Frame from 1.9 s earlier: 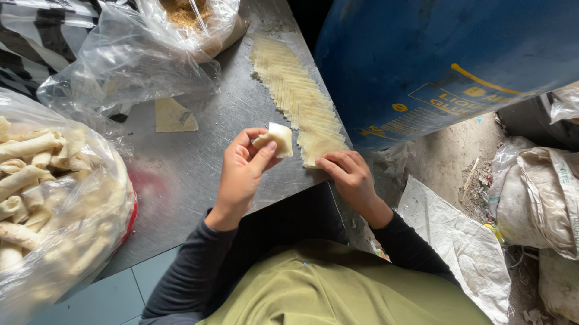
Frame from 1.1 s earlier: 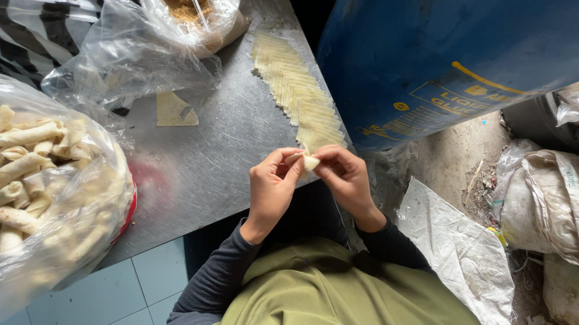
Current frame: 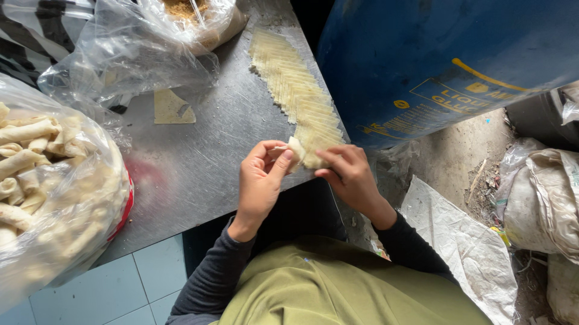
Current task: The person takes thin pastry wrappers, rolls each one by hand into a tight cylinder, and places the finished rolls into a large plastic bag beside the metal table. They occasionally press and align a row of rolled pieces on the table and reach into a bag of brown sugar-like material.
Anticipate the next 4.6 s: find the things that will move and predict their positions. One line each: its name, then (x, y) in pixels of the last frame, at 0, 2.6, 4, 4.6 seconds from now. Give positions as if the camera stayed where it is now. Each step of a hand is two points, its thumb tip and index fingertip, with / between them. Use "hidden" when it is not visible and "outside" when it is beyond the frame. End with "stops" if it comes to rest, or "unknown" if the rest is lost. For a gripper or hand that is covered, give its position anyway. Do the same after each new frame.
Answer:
left hand: (288, 153)/(288, 148) (263, 152)/(227, 129) (337, 156)/(289, 110) (334, 156)/(288, 111)
right hand: (318, 172)/(320, 153) outside (352, 126)/(320, 125) (330, 106)/(301, 115)

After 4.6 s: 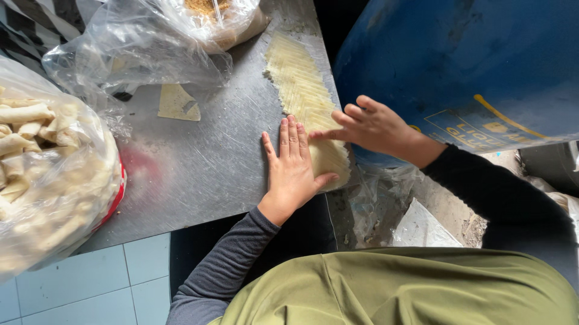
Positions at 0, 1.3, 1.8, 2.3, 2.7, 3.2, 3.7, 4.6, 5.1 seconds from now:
left hand: (336, 177)/(297, 123) (318, 132)/(281, 75) (313, 131)/(275, 77) (315, 134)/(281, 86) (304, 133)/(285, 93) (304, 133)/(287, 94) (307, 130)/(287, 92) (301, 115)/(279, 77) (297, 112)/(277, 76)

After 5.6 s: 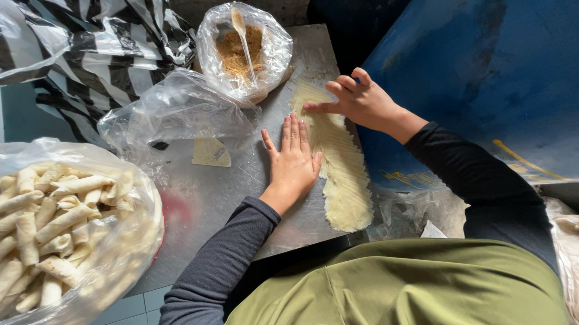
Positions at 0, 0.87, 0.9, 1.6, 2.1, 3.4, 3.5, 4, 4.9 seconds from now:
thin pastry wrapper: hidden hidden hidden hidden hidden (356, 228) (356, 228) (358, 227) (290, 173)
left hand: (320, 153)/(300, 121) (306, 132)/(290, 105) (306, 132)/(290, 105) (305, 133)/(289, 105) (307, 133)/(292, 104) (344, 240)/(336, 231) (343, 238)/(336, 232) (351, 228)/(342, 224) (274, 180)/(269, 173)
right hand: (341, 90)/(302, 107) (339, 92)/(299, 82) (337, 88)/(299, 79) (333, 65)/(297, 67) (355, 85)/(326, 72) (393, 237)/(389, 227) (384, 234)/(390, 221) (375, 227)/(379, 224) (316, 176)/(314, 168)

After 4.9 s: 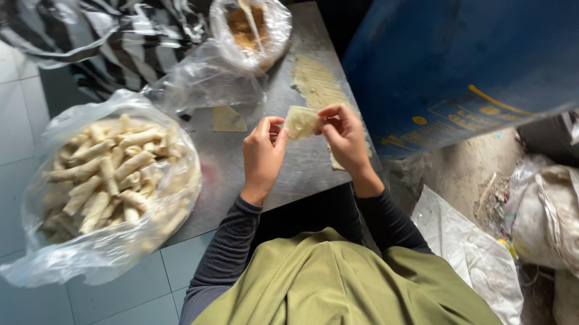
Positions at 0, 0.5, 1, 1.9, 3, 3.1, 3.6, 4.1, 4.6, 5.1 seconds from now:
thin pastry wrapper: (301, 123) (280, 136) (280, 136) (280, 136) (283, 138) (283, 138) (285, 137) (286, 136) (284, 135) (279, 133)
clear plastic spoon: (251, 20) (251, 20) (245, 28) (263, 31) (288, 136) (288, 138) (313, 112) (252, 36) stops
empty clear plastic bag: (206, 83) (187, 81) (186, 82) (191, 96) stops
left hand: (288, 131)/(283, 125) (226, 89)/(225, 67) (194, 98)/(188, 83) (233, 107)/(222, 99) (269, 147)/(259, 141) (270, 148)/(260, 145) (272, 148)/(268, 145) (274, 142)/(273, 136) (281, 144)/(280, 140) (283, 149)/(281, 143)
right hand: (322, 124)/(321, 117) (284, 55)/(269, 40) (240, 16)/(242, 13) outside/(278, 2) (306, 131)/(304, 127) (309, 134)/(306, 130) (335, 107)/(332, 105) (273, 42)/(258, 36) (299, 133)/(302, 129) (288, 146)/(284, 137)

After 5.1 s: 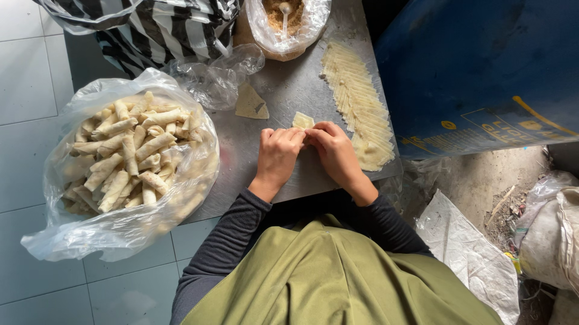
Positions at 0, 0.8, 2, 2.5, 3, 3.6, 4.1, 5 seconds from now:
thin pastry wrapper: (303, 125) (302, 124) (301, 120) (299, 117) (288, 105) hidden hidden hidden
thin pastry wrapper: hidden hidden hidden hidden hidden (369, 158) (377, 157) (325, 115)
left hand: (305, 143)/(304, 136) (303, 132)/(300, 132) (298, 122)/(293, 122) (290, 115)/(284, 115) (296, 106)/(285, 100) (304, 149)/(306, 143) (368, 167)/(358, 161) (311, 121)/(313, 115)
right hand: (311, 140)/(308, 131) (311, 134)/(311, 130) (307, 122)/(310, 117) (304, 112)/(306, 108) (354, 98)/(352, 93) (375, 169)/(380, 157) (391, 160)/(400, 156) (340, 120)/(343, 107)

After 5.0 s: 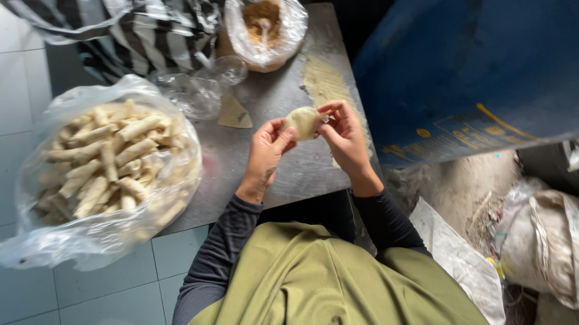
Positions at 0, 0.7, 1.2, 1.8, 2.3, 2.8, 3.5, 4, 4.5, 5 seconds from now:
thin pastry wrapper: (304, 123) (276, 131) (276, 131) (275, 132) (277, 132) (277, 133) (280, 131) (280, 132) (273, 129) (274, 128)
clear plastic spoon: (264, 31) (264, 30) (264, 12) (280, 17) (288, 130) (289, 139) (256, 38) stops
left hand: (291, 129)/(294, 124) (264, 134)/(257, 132) (264, 134)/(257, 129) (262, 136)/(255, 128) (263, 138)/(256, 127) (265, 137)/(257, 127) (276, 137)/(271, 129) (277, 141)/(274, 139) (275, 147)/(273, 140) (270, 134)/(267, 132)
right hand: (318, 126)/(321, 115) (262, 58)/(258, 35) outside outside/(299, 4) (310, 118)/(305, 120) (313, 144)/(305, 141) (292, 108)/(296, 93) (295, 134)/(301, 129) (283, 143)/(279, 132) (281, 133)/(282, 129)

